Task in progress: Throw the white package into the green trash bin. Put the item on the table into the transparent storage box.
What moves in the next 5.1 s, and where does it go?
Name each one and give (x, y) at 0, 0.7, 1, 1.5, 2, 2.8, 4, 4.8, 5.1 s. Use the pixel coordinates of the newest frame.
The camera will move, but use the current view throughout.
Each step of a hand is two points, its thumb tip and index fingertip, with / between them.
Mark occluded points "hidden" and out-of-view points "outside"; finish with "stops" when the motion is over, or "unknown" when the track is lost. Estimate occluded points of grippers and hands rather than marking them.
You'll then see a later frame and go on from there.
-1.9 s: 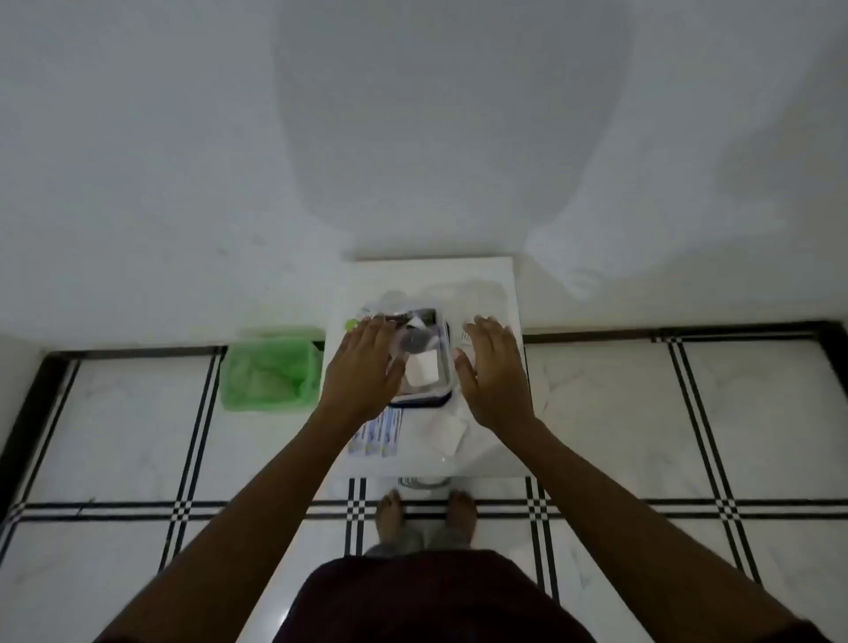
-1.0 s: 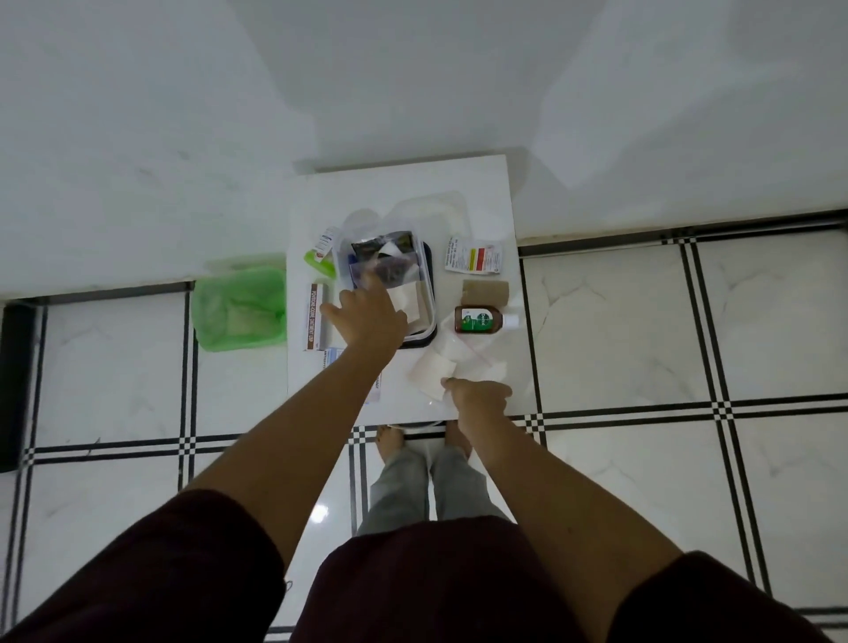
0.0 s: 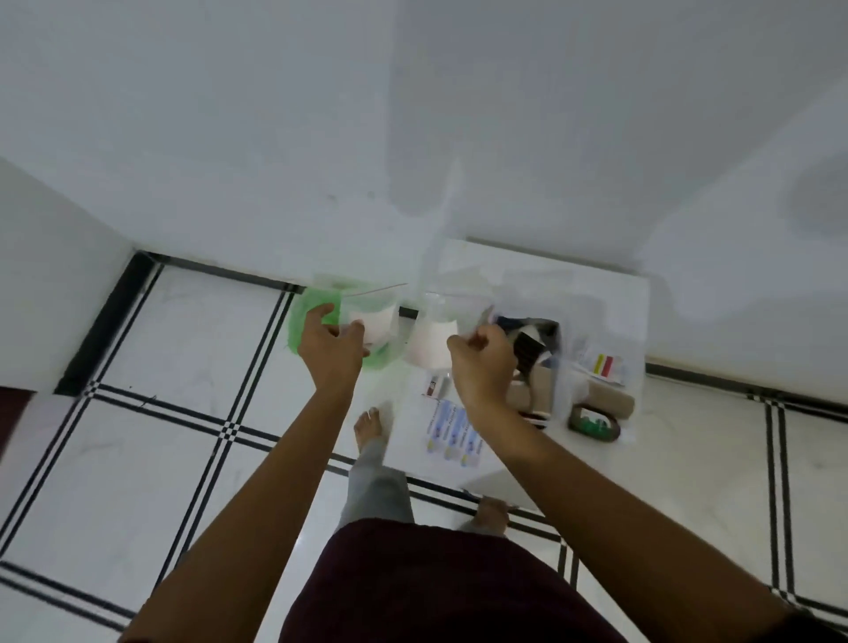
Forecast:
white gauze in clear bag: (372, 318) (322, 335) (338, 343) stops
white gauze in clear bag: (435, 338) (354, 339) stops
white bottle with green cap: (463, 315) (463, 315) (463, 315) (463, 315) (463, 315) (468, 318) (498, 278) (533, 346) (531, 348)
brown bottle with green label: (596, 423) (596, 423) (596, 423) (596, 423) (596, 423) (580, 418) (587, 417) (502, 384) (522, 384)
left hand: (356, 325)/(334, 306) (289, 304)/(290, 294) (306, 316)/(304, 309) (323, 295)/(326, 282) (454, 393)/(458, 368) (471, 317)/(471, 304) (511, 302)/(503, 259) (522, 360)/(536, 326) (514, 328)/(510, 297)
right hand: (455, 344)/(463, 347) (343, 310)/(343, 306) (335, 319)/(343, 318) (347, 305)/(349, 295) (492, 382)/(492, 360) (583, 420)/(592, 406) (581, 432)/(595, 412) (505, 392)/(509, 380) (575, 380)/(573, 370)

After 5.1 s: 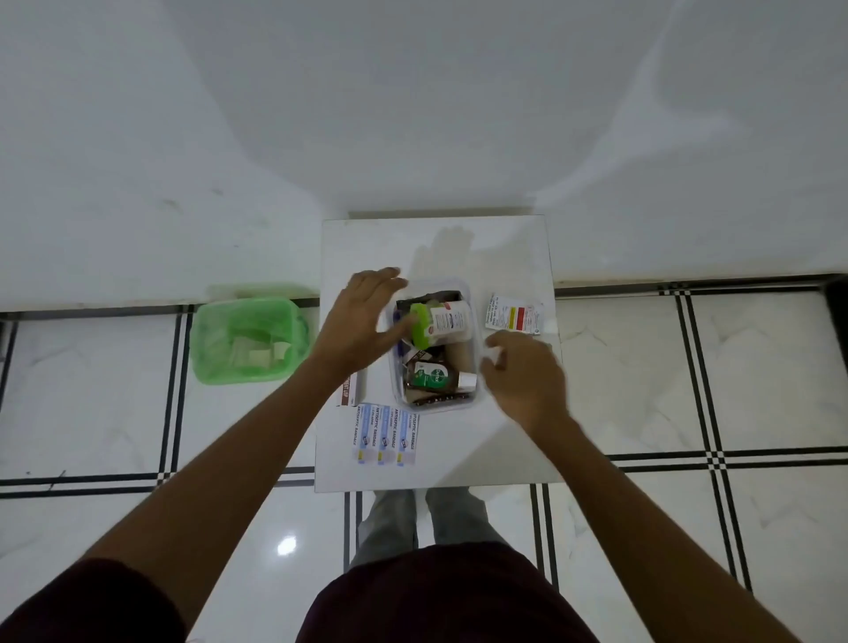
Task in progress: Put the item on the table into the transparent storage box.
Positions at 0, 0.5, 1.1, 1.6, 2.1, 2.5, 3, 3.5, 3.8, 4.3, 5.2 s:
white bottle with green cap: (440, 322) (440, 322) (440, 322) (440, 322) (440, 339) (438, 349) stops
tan bandage roll: (525, 353) (519, 351) (517, 344) (504, 315) (450, 295) (429, 313) (435, 308) stops
narrow white and red ointment carton: (348, 390) (348, 390) (348, 390) (348, 390) (348, 390) (347, 358) (348, 345) (394, 338) (407, 334) stops
left hand: (411, 317)/(400, 283) (374, 367)/(365, 344) (421, 379)/(414, 382) (426, 380)/(428, 374) (431, 361)/(430, 312) (368, 363)/(343, 347) (366, 351)/(343, 346) (412, 343)/(388, 304) (417, 336)/(401, 306) (374, 363)/(354, 343) (401, 438)/(377, 425)
right hand: (487, 357)/(485, 345) (531, 372)/(530, 352) (527, 364)/(532, 346) (512, 332)/(516, 305) (460, 305)/(453, 278) (446, 320)/(431, 293) (454, 313)/(439, 291) (445, 377)/(445, 332) (455, 369)/(459, 330) (468, 340)/(473, 313) (498, 330)/(514, 297)

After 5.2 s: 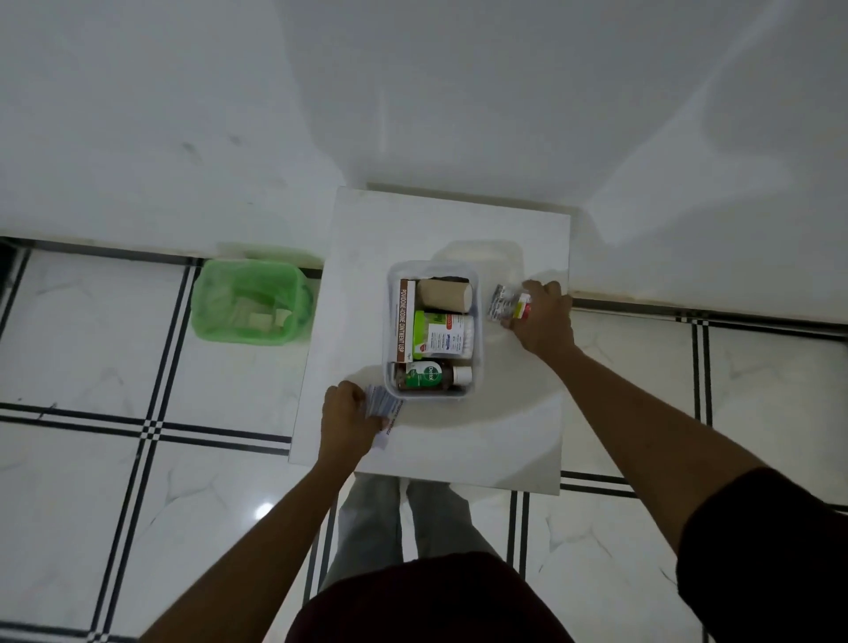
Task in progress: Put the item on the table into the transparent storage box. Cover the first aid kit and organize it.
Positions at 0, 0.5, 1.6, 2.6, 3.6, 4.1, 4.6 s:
strip of blue-white adhesive bandages: (382, 408) (320, 375) (439, 379) hidden hidden hidden hidden
silver blister pack with red-yellow stripe: (510, 305) (521, 313) (452, 328) (425, 366) (425, 366) hidden hidden
black lid with first aid label: hidden hidden hidden (431, 351) (501, 323) (434, 318) (420, 314)
left hand: (385, 422)/(362, 405) (315, 367)/(319, 372) (438, 392)/(438, 384) (387, 357)/(387, 343) (377, 347)/(377, 333) (379, 301)/(374, 295) (376, 307)/(372, 287)
right hand: (502, 327)/(525, 295) (529, 306)/(536, 301) (464, 312)/(464, 301) (478, 334)/(480, 328) (514, 328)/(512, 331) (380, 365)/(407, 342) (459, 322)/(467, 336)

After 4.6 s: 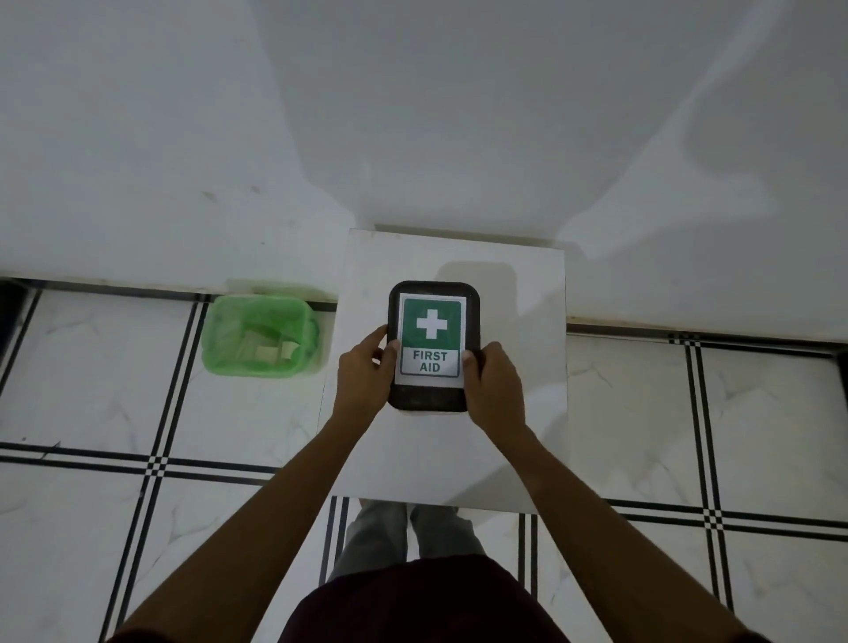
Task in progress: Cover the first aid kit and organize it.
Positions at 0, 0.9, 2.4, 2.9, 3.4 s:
left hand: (392, 340)/(387, 321) (400, 359)/(399, 370) (425, 308)/(400, 278) (416, 312)/(400, 280) (418, 346)/(406, 310)
right hand: (468, 352)/(476, 364) (468, 347)/(468, 362) (435, 316)/(463, 288) (437, 325)/(465, 288) (462, 340)/(475, 313)

